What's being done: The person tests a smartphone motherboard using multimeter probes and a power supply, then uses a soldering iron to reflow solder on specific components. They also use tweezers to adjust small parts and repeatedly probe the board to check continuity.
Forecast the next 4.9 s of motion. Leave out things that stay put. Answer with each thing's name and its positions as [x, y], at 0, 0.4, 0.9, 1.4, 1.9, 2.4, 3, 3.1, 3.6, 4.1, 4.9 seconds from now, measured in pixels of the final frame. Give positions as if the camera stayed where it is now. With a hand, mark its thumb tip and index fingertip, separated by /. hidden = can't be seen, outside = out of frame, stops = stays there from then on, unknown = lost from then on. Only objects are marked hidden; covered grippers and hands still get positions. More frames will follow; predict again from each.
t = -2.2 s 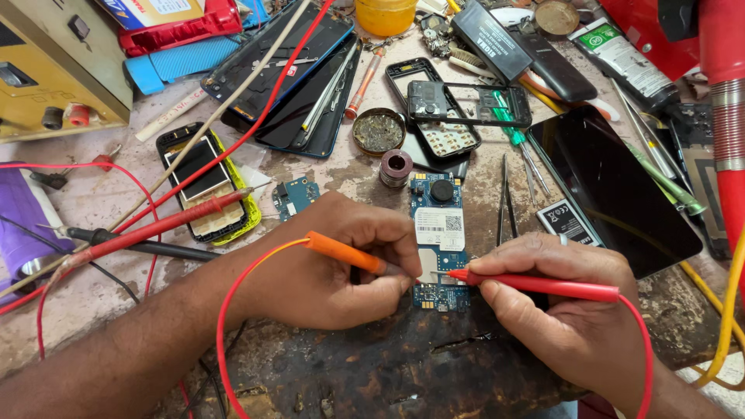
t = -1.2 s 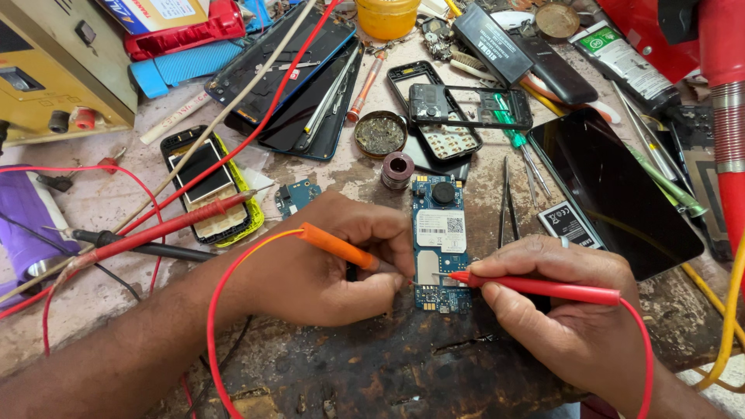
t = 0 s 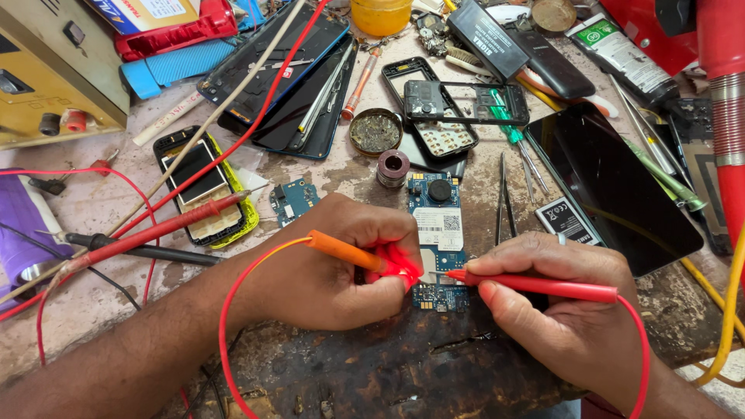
blue phone motherboard with white label: [438, 241] [438, 241] [438, 241] [438, 241] [438, 241] [438, 241] [448, 243] [449, 247] [455, 241] [445, 253] [452, 255]
red test probe: [533, 285] [533, 284] [534, 284] [540, 281] [527, 298] [696, 119] [602, 99] [592, 97] stops
orange test probe with indicator light: [356, 257] [356, 257] [347, 251] [344, 243] [431, 362] [672, 85] [626, 104] stops
black rectangular Sigma battery: [489, 41] [489, 41] [489, 41] [489, 41] [489, 41] [489, 41] [489, 41] [489, 41] [494, 23] [511, 167] [535, 173]
left hand: [395, 287]/[394, 280] [395, 289]/[394, 282] [386, 285]/[388, 284] [390, 270]/[392, 264] [418, 232]/[423, 213] [482, 304]/[444, 206] [441, 327]/[462, 287] [433, 324]/[465, 275] [429, 296]/[418, 178] [396, 283]/[401, 220] [401, 287]/[394, 216]
right hand: [487, 290]/[472, 271] [489, 291]/[473, 273] [493, 288]/[477, 273] [494, 286]/[478, 268] [568, 358]/[484, 234] [657, 138]/[681, 63] [584, 129]/[561, 101] [544, 159]/[534, 135] [485, 54]/outside [539, 177]/[528, 132] [582, 148]/[558, 133]

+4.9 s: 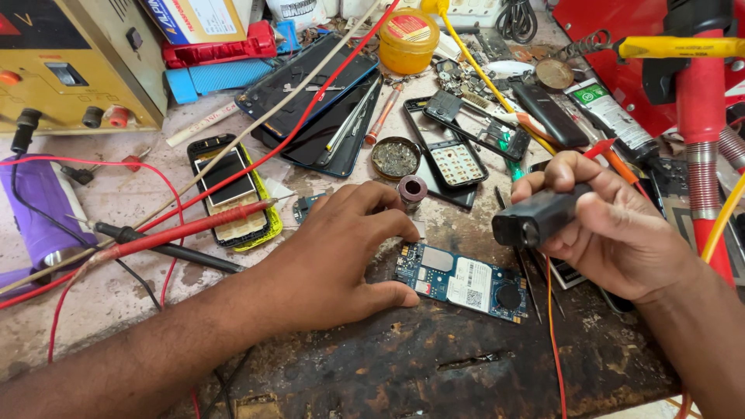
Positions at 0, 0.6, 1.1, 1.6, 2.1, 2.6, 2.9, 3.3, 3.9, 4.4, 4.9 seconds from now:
black rectangular Sigma battery: [542, 215] [547, 209] [528, 220] [517, 206] [504, 204] [495, 207] [491, 208] [486, 211] [510, 195] stops
left hand: [412, 307]/[411, 239] [409, 314]/[411, 248] [415, 312]/[411, 245] [429, 293]/[430, 230] [430, 302]/[430, 225] [432, 302]/[427, 234] stops
right hand: [586, 198]/[564, 183] [577, 227]/[566, 180] [566, 214]/[536, 189] [576, 170]/[510, 188] [528, 183]/[499, 168] [504, 203]/[501, 159] [496, 207]/[497, 156] [490, 213]/[494, 155] [549, 171]/[503, 155] [538, 178]/[510, 138] [512, 187]/[515, 136]

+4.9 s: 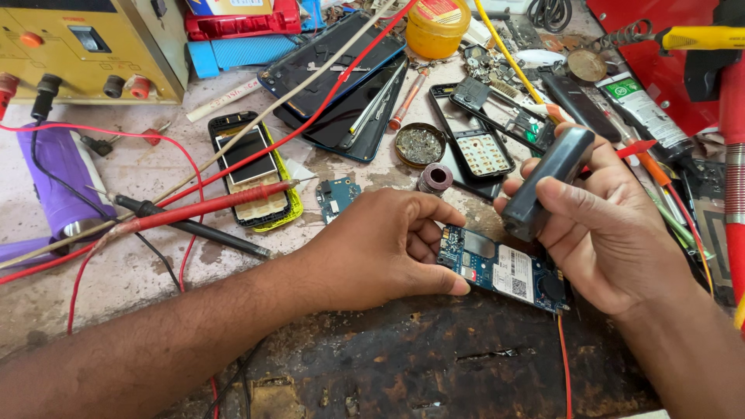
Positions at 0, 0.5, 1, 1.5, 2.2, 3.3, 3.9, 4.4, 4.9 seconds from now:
black rectangular Sigma battery: [548, 183] [536, 192] [534, 196] [530, 197] [523, 197] [534, 197] [533, 200] [531, 205] [533, 209]
right hand: [551, 178]/[555, 124] [527, 218]/[564, 135] [520, 226]/[561, 144] [514, 228]/[554, 146] [510, 228]/[538, 140] [517, 229]/[561, 144] [514, 234]/[560, 150] [509, 237]/[557, 159] [514, 241]/[561, 167]

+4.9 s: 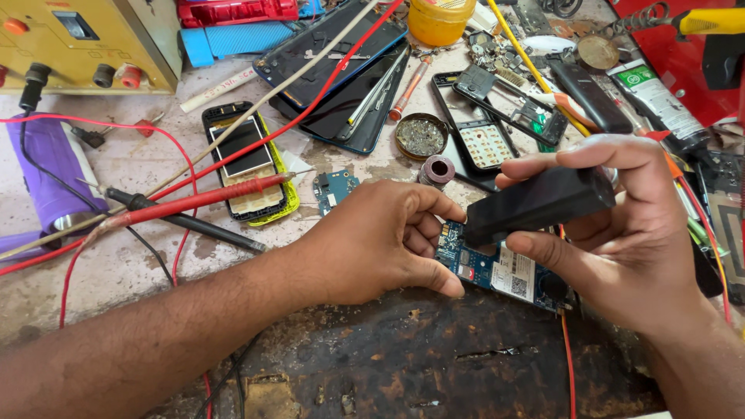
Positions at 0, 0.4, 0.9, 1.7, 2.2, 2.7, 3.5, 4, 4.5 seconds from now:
right hand: [519, 240]/[570, 161] [522, 242]/[574, 162] [520, 238]/[573, 163] [515, 248]/[563, 165] [515, 250]/[568, 167] [519, 241]/[575, 165] [513, 238]/[558, 155] [510, 239]/[548, 158] [511, 244]/[550, 160]

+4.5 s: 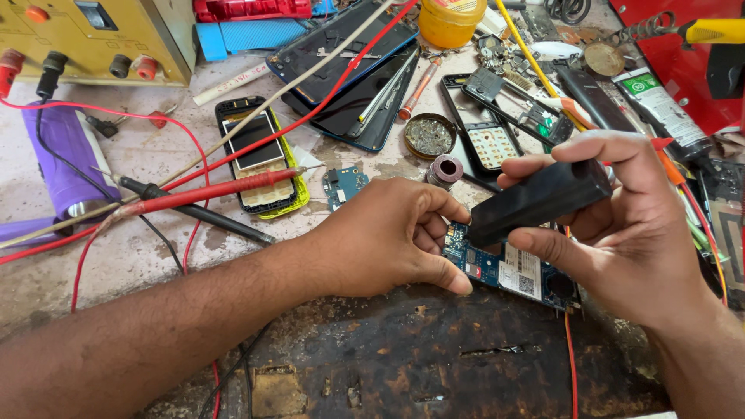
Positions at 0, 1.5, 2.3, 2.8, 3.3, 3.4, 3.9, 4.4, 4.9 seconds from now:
blue phone motherboard with white label: [510, 267] [509, 267] [508, 259] [519, 222] [486, 242] [467, 217] [416, 172] stops
black rectangular Sigma battery: [539, 203] [538, 202] [582, 190] [576, 167] [578, 168] stops
left hand: [465, 296]/[460, 227] [463, 299]/[459, 229] [460, 291]/[472, 223] [492, 269]/[470, 195] [467, 255]/[471, 209] [465, 242]/[468, 203] [435, 202]/[420, 168] [425, 188]/[420, 159] [436, 192]/[428, 153]
right hand: [520, 240]/[561, 158] [519, 239]/[557, 152] [566, 194]/[621, 214] [548, 234]/[592, 156] [516, 241]/[477, 188] [509, 213]/[499, 134] [485, 249]/[472, 203] [484, 243]/[470, 202] [489, 239]/[475, 204]

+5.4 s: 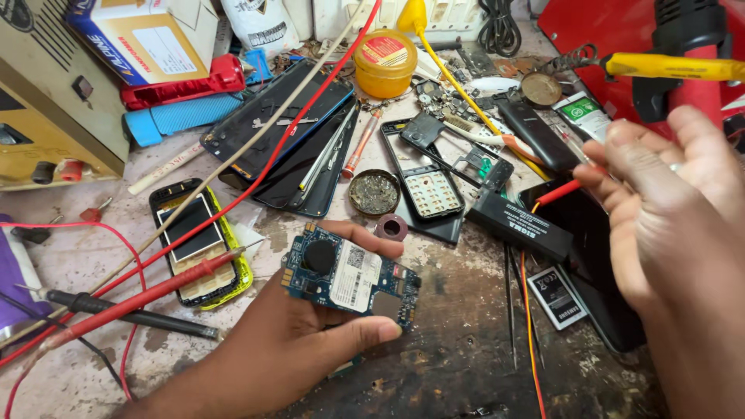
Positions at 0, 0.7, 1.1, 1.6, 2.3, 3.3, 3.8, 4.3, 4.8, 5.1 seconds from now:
blue phone motherboard with white label: [352, 277] [342, 290] [341, 291] [338, 283] [345, 277] [342, 271] stops
yellow soldering iron: [640, 66] [575, 124] [517, 151] [585, 209] [587, 369] [571, 358] [565, 364] [566, 356] [561, 353] [555, 345]
left hand: [392, 335]/[388, 255] [376, 353]/[371, 269] [370, 350]/[368, 270] [362, 338]/[363, 263] [369, 334]/[365, 243] [366, 324]/[356, 236] stops
right hand: [621, 131]/[667, 93] [571, 108]/[573, 108] [488, 145]/[491, 145] [634, 214]/[598, 220] [633, 342]/[584, 365] [628, 350]/[583, 367] [624, 354]/[580, 371] [620, 339]/[582, 346] [611, 351]/[571, 346] [629, 348]/[594, 336]

